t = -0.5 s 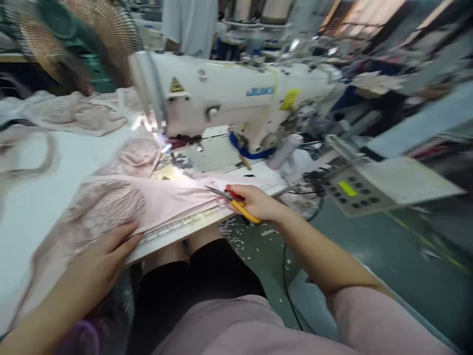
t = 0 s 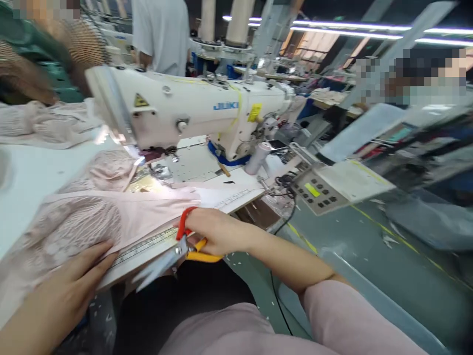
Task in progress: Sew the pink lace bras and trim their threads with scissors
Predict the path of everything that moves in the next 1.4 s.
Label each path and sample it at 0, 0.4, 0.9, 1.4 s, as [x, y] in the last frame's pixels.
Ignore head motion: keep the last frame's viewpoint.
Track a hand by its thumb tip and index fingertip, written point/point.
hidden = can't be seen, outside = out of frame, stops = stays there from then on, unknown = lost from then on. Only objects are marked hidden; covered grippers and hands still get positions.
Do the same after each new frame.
red and yellow handled scissors: [182, 249] [134, 293] [132, 292] [132, 290]
right hand: [192, 240]/[185, 238] [141, 276]/[140, 274] [148, 274]/[141, 278] [146, 278]/[141, 282]

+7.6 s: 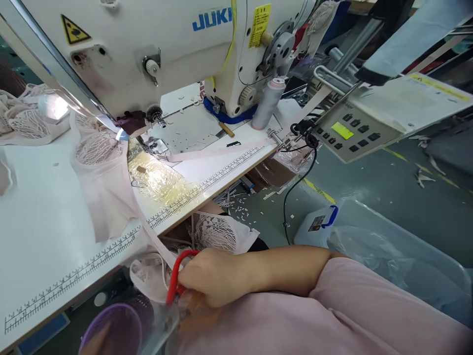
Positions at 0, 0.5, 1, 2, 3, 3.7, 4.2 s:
red and yellow handled scissors: [173, 308] [191, 289] [161, 259] [132, 273] [208, 278] [192, 280] [196, 286]
pink lace bra: [154, 281] [174, 313] [161, 313] [176, 299] [171, 301] [173, 309] [157, 295]
right hand: [188, 304]/[186, 294] [203, 287]/[201, 281] [185, 258]/[184, 253] [163, 271]/[166, 259] [218, 321]/[225, 283] [194, 312]/[213, 292] [196, 310]/[206, 283]

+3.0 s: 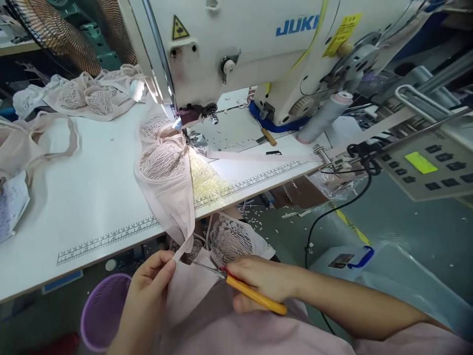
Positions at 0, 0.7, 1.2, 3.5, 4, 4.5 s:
red and yellow handled scissors: [225, 275] [209, 272] [214, 278] [217, 275] [221, 278] [255, 266]
pink lace bra: [191, 284] [191, 292] [178, 274] hidden [181, 284] [206, 283]
left hand: [176, 259]/[175, 268] [180, 259]/[178, 273] [205, 289]/[212, 293] unknown
right hand: [231, 320]/[241, 286] [207, 302]/[228, 290] [212, 301]/[226, 279] [226, 290]/[224, 280] [229, 294]/[229, 282] [242, 281]/[257, 267]

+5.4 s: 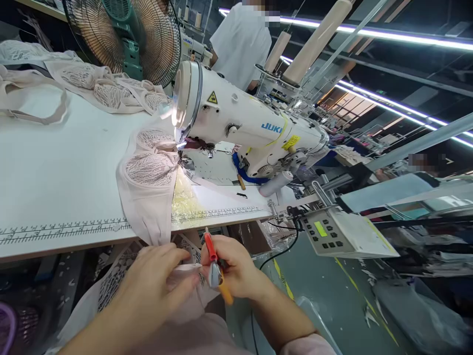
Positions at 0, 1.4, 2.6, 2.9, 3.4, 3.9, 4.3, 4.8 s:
red and yellow handled scissors: [215, 271] [208, 270] [201, 271] [199, 273] [197, 274] [196, 273] [197, 265] [197, 262]
pink lace bra: [181, 296] [171, 289] [167, 290] [165, 290] [164, 289] [164, 290] [169, 285] [163, 284]
left hand: [190, 274]/[191, 266] [189, 252]/[176, 269] [183, 256]/[165, 266] [181, 257]/[163, 267] [182, 256]/[164, 266] [179, 255]/[160, 267] [166, 259]/[166, 272] [164, 256]/[163, 264]
right hand: [206, 270]/[214, 271] [198, 304]/[218, 276] [205, 300]/[212, 287] [197, 301]/[210, 291] [195, 298]/[207, 294] [188, 292]/[206, 293] [193, 284]/[208, 274] [193, 282]/[212, 271]

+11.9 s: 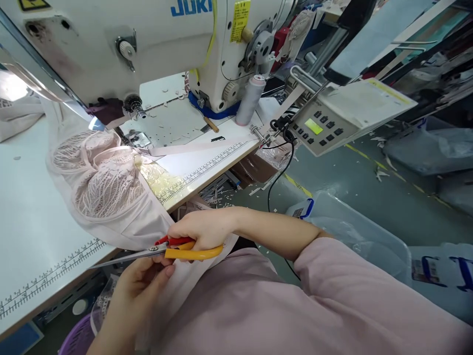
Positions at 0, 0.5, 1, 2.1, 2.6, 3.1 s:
red and yellow handled scissors: [163, 250] [156, 252] [157, 257] [190, 268] [188, 263] [221, 226]
pink lace bra: [177, 286] [176, 285] [178, 290] [167, 291] [144, 285] [169, 281]
left hand: [176, 267]/[172, 264] [175, 259]/[176, 248] [181, 266]/[176, 269] [161, 259]/[159, 273] [184, 278]/[189, 286] [138, 293]/[143, 288]
right hand: [188, 263]/[186, 248] [181, 259]/[186, 245] [183, 261]/[183, 248] [191, 302]/[209, 282] [184, 288]/[199, 268] [207, 239]/[221, 235]

